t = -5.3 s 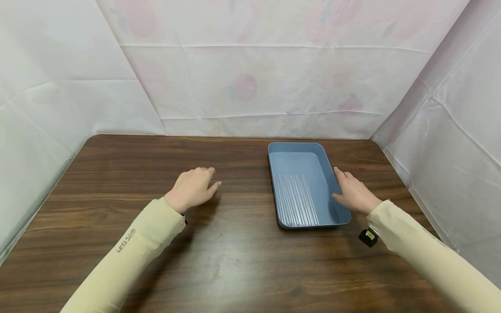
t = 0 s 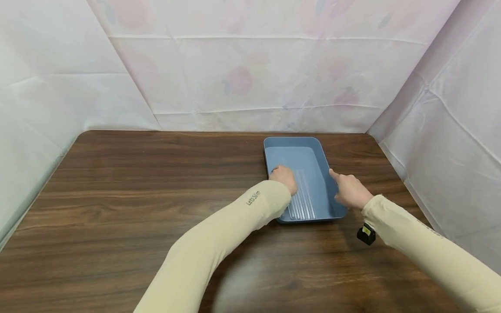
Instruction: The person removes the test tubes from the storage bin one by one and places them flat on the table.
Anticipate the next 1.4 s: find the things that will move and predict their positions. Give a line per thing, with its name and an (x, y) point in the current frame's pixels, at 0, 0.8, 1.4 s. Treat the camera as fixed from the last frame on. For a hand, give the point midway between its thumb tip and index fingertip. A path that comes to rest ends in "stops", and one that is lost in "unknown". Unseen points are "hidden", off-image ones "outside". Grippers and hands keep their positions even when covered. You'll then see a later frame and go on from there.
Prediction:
clear glass test tube: hidden (286, 197) (285, 186)
left hand: (280, 180) (282, 178) (279, 169)

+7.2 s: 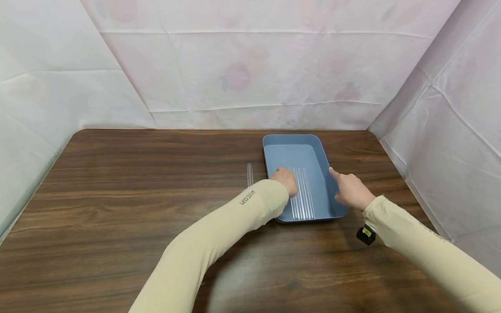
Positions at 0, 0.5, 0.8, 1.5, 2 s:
clear glass test tube: (283, 193) (282, 193) (282, 191) (281, 185) (276, 179)
left hand: (282, 183) (281, 183) (282, 182) (282, 179) (272, 168)

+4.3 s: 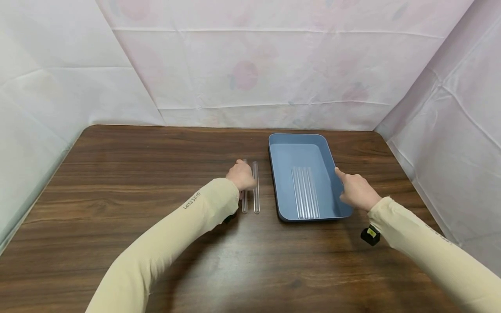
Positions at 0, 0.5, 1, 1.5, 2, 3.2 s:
left hand: (238, 172) (237, 174) (237, 176) (236, 172) (245, 169) (284, 172)

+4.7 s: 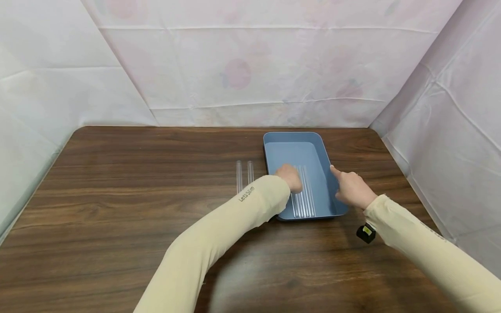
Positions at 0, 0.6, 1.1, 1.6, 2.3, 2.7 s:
clear glass test tube: (293, 192) (288, 192) (284, 192) (284, 190) (283, 185) hidden
left hand: (288, 186) (288, 190) (284, 185) (283, 182) (279, 171) unknown

